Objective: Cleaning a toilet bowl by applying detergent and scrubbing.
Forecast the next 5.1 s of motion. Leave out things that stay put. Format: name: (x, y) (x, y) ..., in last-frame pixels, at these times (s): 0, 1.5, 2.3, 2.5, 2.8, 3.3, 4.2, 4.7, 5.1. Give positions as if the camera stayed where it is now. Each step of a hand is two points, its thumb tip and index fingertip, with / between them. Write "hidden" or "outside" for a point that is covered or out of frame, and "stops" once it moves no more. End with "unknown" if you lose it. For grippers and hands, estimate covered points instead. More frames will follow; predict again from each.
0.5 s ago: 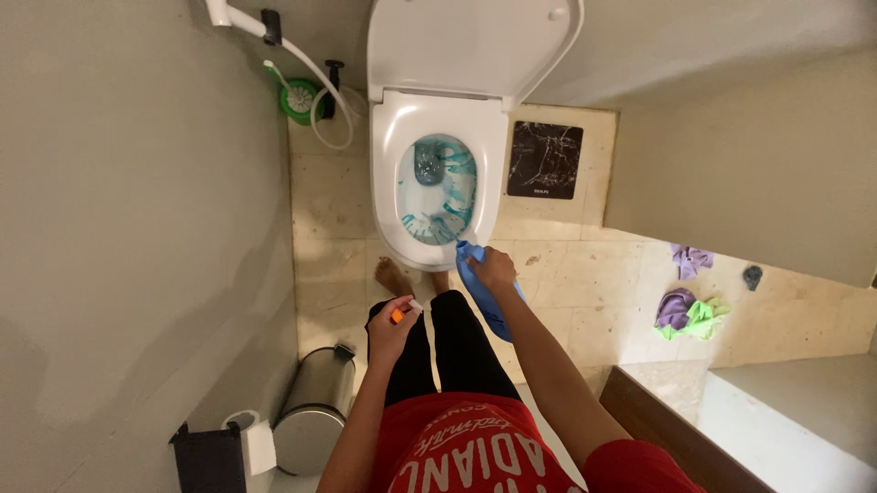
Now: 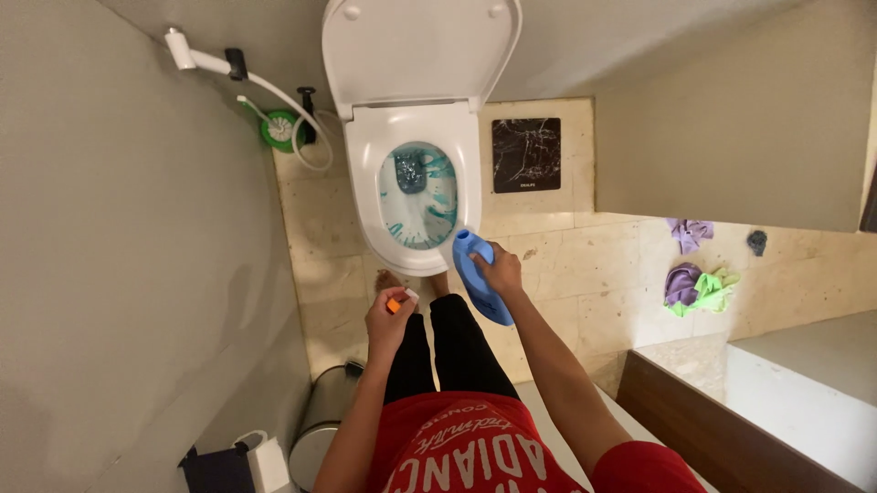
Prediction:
blue detergent bottle: (480, 278) (682, 386) (824, 387) outside outside outside outside outside outside
orange bottle cap: (395, 304) hidden (833, 355) outside outside outside outside outside outside
black smartphone: hidden (847, 172) (847, 172) (847, 172) (847, 172) (847, 172) (863, 155) outside outside
left hand: (412, 298)/(404, 291) (695, 372)/(688, 343) (836, 369)/(843, 351) outside outside outside outside outside unknown
right hand: (469, 254)/(486, 243) (670, 392)/(690, 373) (833, 382)/(844, 376) outside outside outside outside outside outside

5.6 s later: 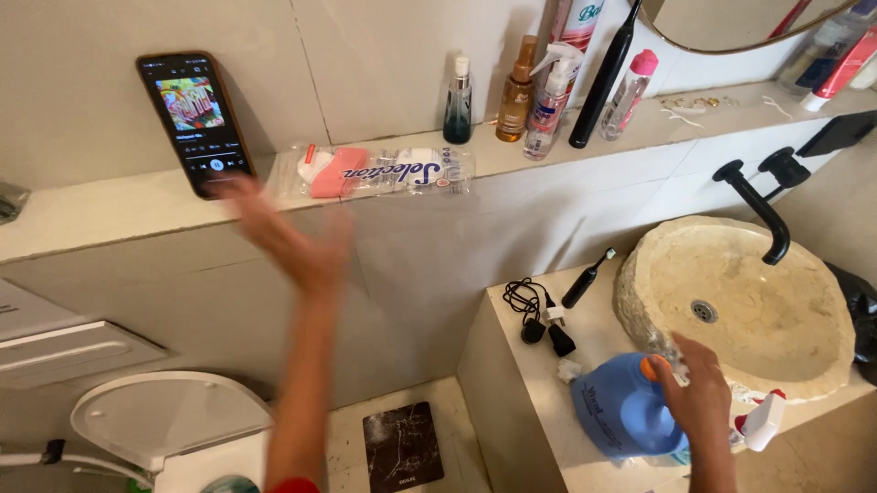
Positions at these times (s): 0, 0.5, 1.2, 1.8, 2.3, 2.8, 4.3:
blue detergent bottle: (625, 407) (650, 401) (646, 417) (666, 415) (661, 415) (650, 420) (777, 463)
orange bottle cap: (652, 367) (656, 356) (656, 360) (665, 370) (671, 364) (662, 359) (776, 409)
left hand: (338, 201)/(254, 181) (652, 423)/(620, 354) (661, 415)/(650, 352) (675, 416)/(664, 353) (677, 413)/(653, 343) (668, 420)/(646, 356) outside
right hand: (652, 360)/(677, 337) (645, 360)/(664, 352) (654, 370)/(659, 366) (664, 376)/(674, 365) (654, 369)/(673, 357) (634, 358)/(671, 353) outside

